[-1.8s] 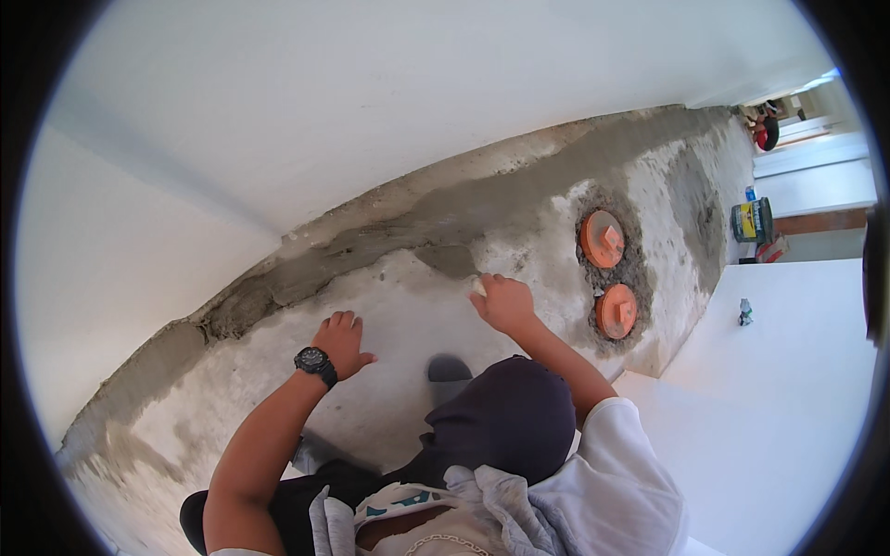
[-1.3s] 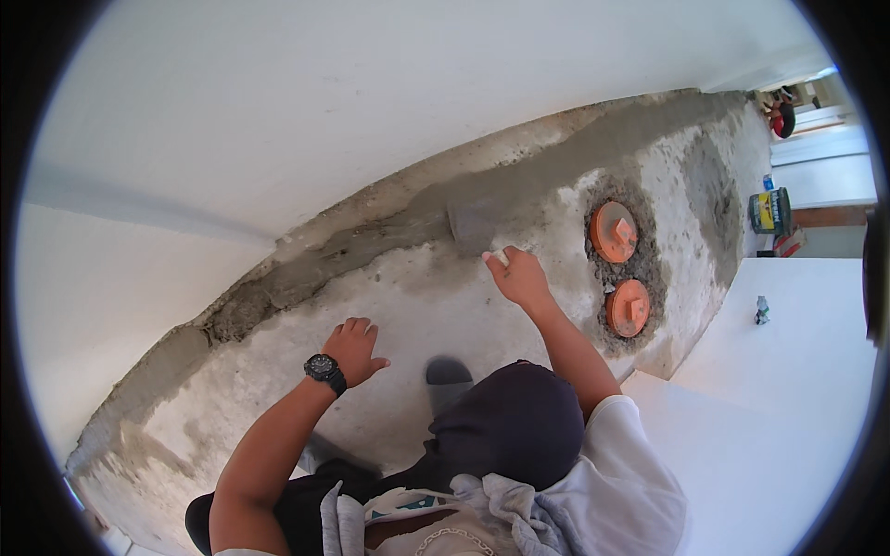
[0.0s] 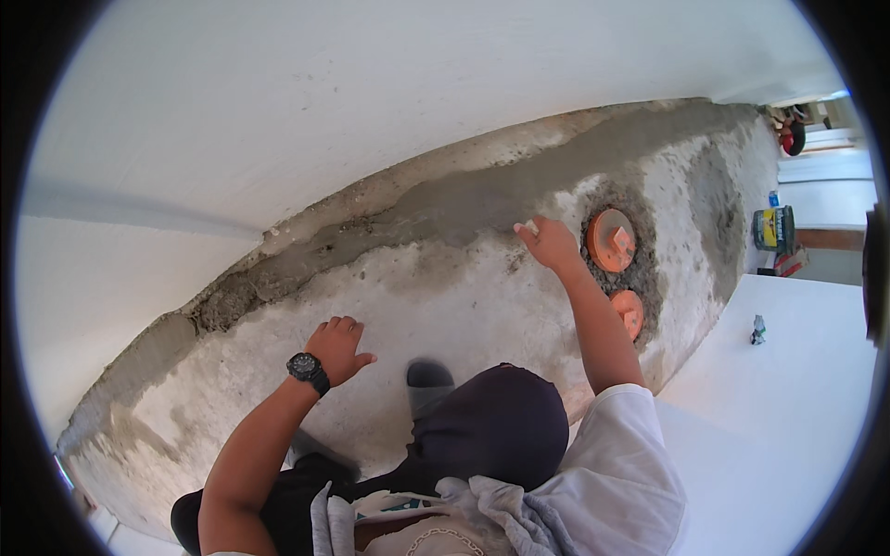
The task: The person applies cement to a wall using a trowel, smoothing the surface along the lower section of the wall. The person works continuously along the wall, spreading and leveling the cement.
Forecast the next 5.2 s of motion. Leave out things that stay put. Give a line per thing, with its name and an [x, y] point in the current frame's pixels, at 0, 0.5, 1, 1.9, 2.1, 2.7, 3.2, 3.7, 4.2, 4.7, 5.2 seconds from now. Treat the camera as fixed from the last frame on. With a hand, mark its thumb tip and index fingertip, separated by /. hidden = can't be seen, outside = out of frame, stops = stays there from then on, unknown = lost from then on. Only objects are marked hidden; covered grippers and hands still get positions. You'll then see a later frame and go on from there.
pointed metal trowel with pale handle: [498, 215] [578, 217] [510, 213] [476, 234] [514, 200] [506, 193] [414, 228] [540, 195] [503, 212] [529, 189] [448, 211]
left hand: [370, 360]/[358, 329] [364, 363]/[352, 334] [311, 335]/[302, 302] [283, 359]/[282, 338] [274, 372]/[276, 350] [287, 374]/[284, 358] [293, 377]/[290, 361] stops
right hand: [518, 227]/[537, 235] [588, 232]/[603, 238] [518, 234]/[535, 241] [481, 261]/[505, 267] [522, 224]/[539, 232] [511, 215]/[529, 224] [426, 255]/[448, 255] [548, 216]/[566, 224] [515, 238]/[535, 242] [535, 208]/[551, 218] [456, 237]/[477, 243]

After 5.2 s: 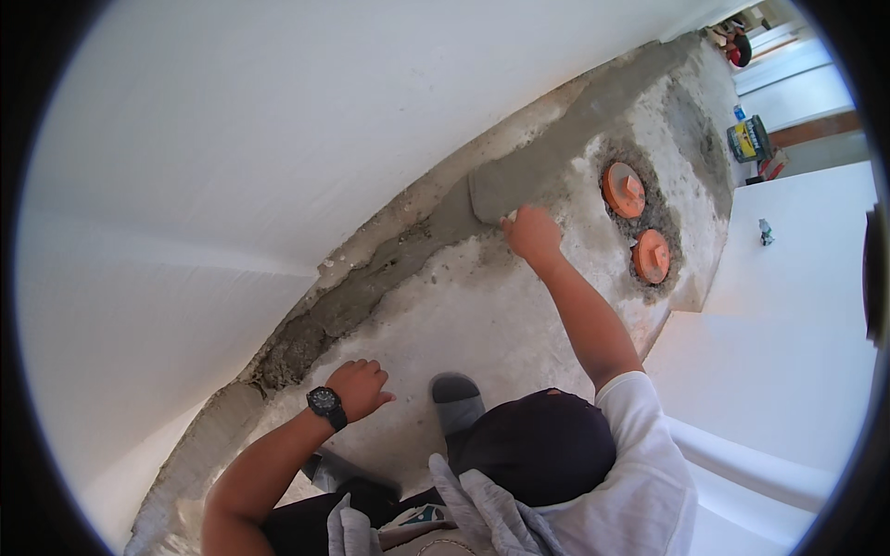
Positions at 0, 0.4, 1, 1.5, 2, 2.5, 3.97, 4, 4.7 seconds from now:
pointed metal trowel with pale handle: [488, 200] [500, 187] [497, 189] [431, 237] [416, 262] [549, 228] [456, 260] [458, 256] [447, 240]
left hand: [390, 400]/[380, 384] [388, 403]/[377, 387] [391, 403]/[376, 388] [389, 414]/[376, 400] [395, 418]/[381, 403] stops
right hand: [503, 221]/[522, 222] [513, 208]/[532, 207] [512, 213]/[530, 207] [454, 268]/[466, 256] [437, 286]/[432, 266] [532, 264]/[544, 262] [460, 313]/[467, 292] [467, 307]/[473, 285] [468, 267]/[469, 249]

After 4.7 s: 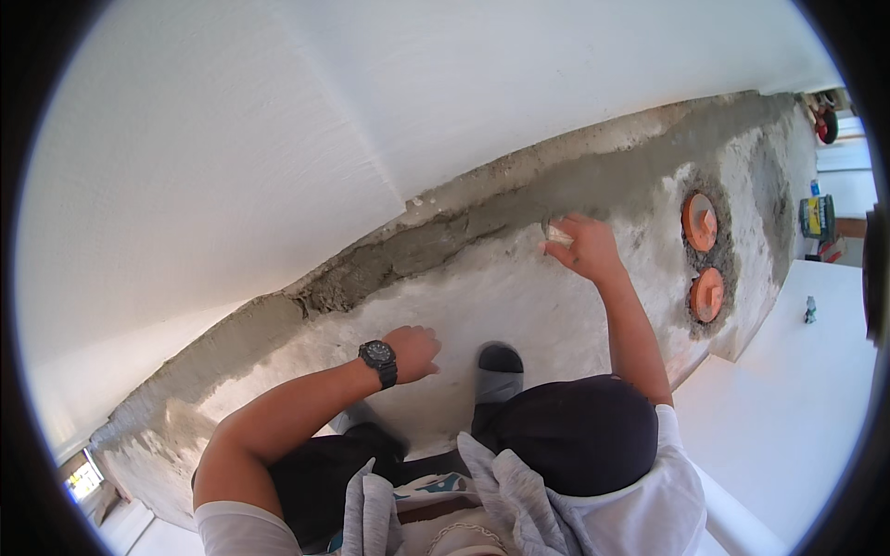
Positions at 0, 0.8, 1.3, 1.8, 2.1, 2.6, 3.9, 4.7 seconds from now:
pointed metal trowel with pale handle: [537, 214] [500, 216] [508, 214] [518, 220] [513, 229] [526, 228] [591, 209] [585, 208]
left hand: [435, 372]/[427, 355] [429, 373]/[425, 355] [426, 367]/[419, 352] [426, 357]/[420, 341] [430, 346]/[422, 344] [434, 354]/[425, 342] [443, 371]/[435, 356] [446, 374]/[441, 361]
right hand: [550, 246]/[554, 228] [504, 251]/[511, 239] [513, 244]/[520, 235] [522, 249]/[528, 237] [520, 267]/[525, 251] [531, 258]/[542, 249] [599, 228]/[614, 240] [601, 227]/[614, 239]

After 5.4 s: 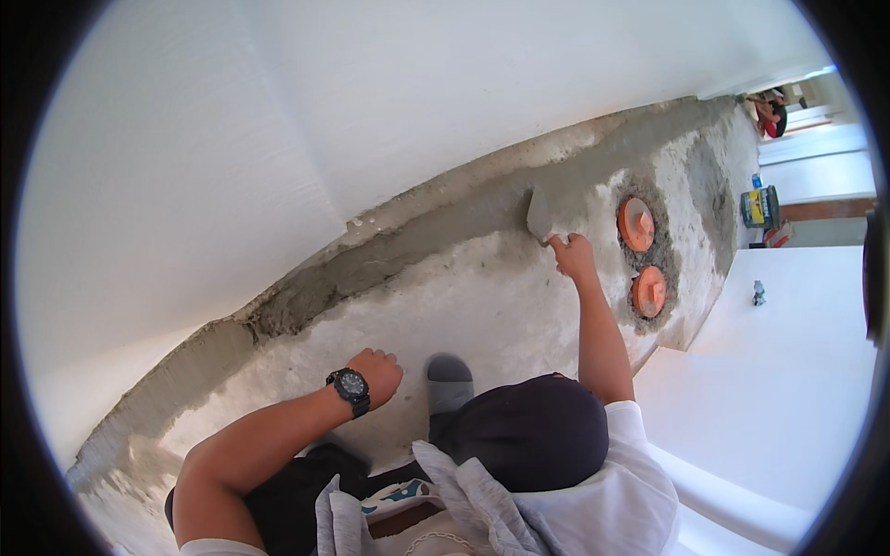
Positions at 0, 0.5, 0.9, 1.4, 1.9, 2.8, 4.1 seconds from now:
pointed metal trowel with pale handle: [540, 220] [463, 243] [521, 194] [466, 221] [479, 248] [487, 221] [450, 228]
right hand: [549, 234]/[563, 252] [472, 269]/[494, 274] [528, 209]/[547, 219] [477, 239]/[497, 243] [485, 270]/[502, 280] [495, 250]/[505, 240] [459, 252]/[475, 258]

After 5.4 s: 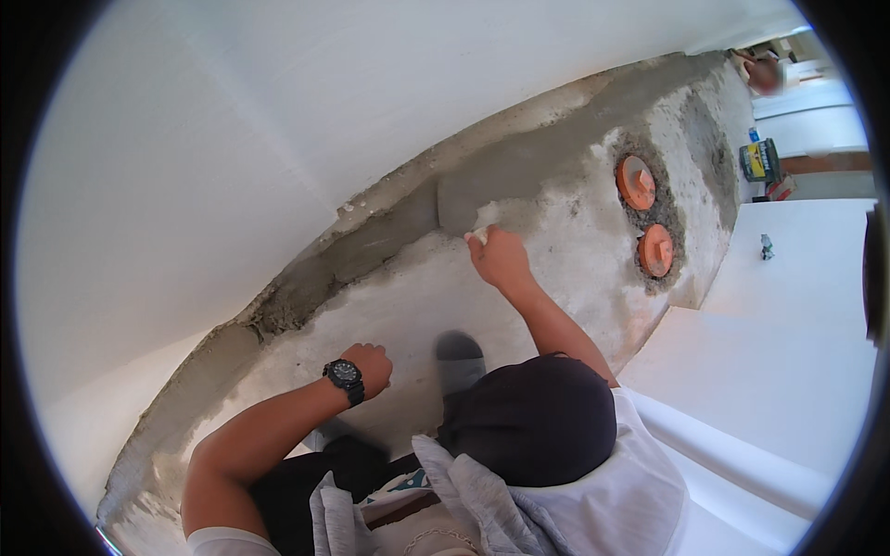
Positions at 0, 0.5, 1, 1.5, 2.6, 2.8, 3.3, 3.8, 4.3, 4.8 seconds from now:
pointed metal trowel with pale handle: [456, 213] [434, 215] [427, 225] [480, 170] [434, 244] [491, 202] [458, 203] [446, 219] [426, 265] [425, 254]
left hand: [385, 385]/[377, 373] [388, 390]/[375, 378] [387, 404]/[369, 395] [347, 346]/[328, 340] [321, 355]/[315, 353] [341, 352]/[328, 347] [348, 360]/[333, 357] [354, 354]/[339, 351] [353, 360]/[333, 358] [353, 365]/[336, 359]
right hand: [467, 240]/[484, 244] [448, 237]/[469, 238] [449, 251]/[465, 238] [484, 206]/[500, 201] [423, 296]/[441, 285] [471, 246]/[486, 244] [447, 244]/[458, 240] [440, 267]/[454, 258] [422, 313]/[435, 309] [432, 307]/[445, 295]

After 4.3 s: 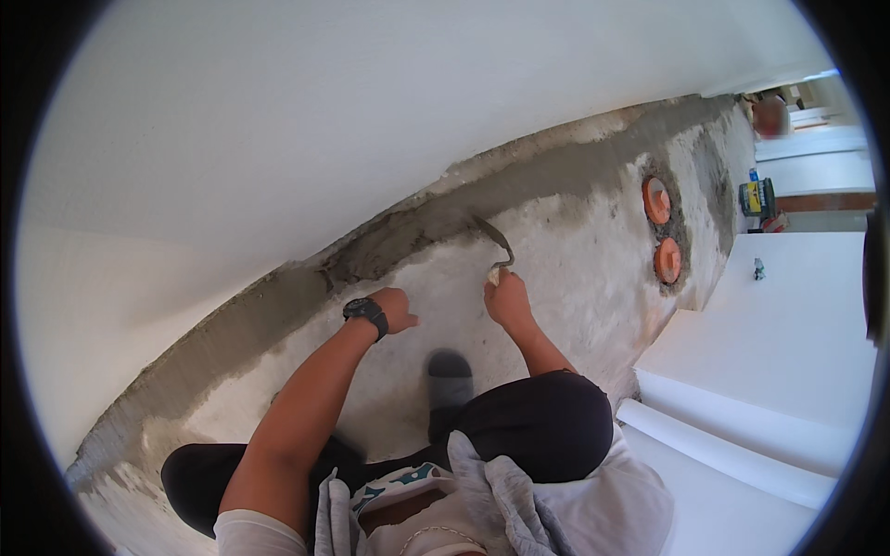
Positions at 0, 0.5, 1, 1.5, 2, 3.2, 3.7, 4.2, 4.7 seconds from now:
pointed metal trowel with pale handle: [496, 239] [501, 227] [496, 218] [495, 210] [485, 223] [414, 258] [411, 238] [434, 223] [453, 232]
left hand: [418, 321]/[393, 319] [417, 326]/[395, 321] [418, 329]/[396, 333] [417, 337]/[391, 338] [419, 341]/[395, 345] [415, 360]/[389, 357] [417, 366]/[388, 362] [417, 361]/[387, 358] [416, 359]/[390, 354]
right hand: [489, 282]/[499, 280] [503, 275]/[513, 266] [500, 244]/[507, 236] [504, 238]/[508, 228] [498, 243]/[503, 236] [420, 284]/[428, 272] [420, 259]/[426, 254] [440, 246]/[448, 240] [468, 252]/[484, 248]

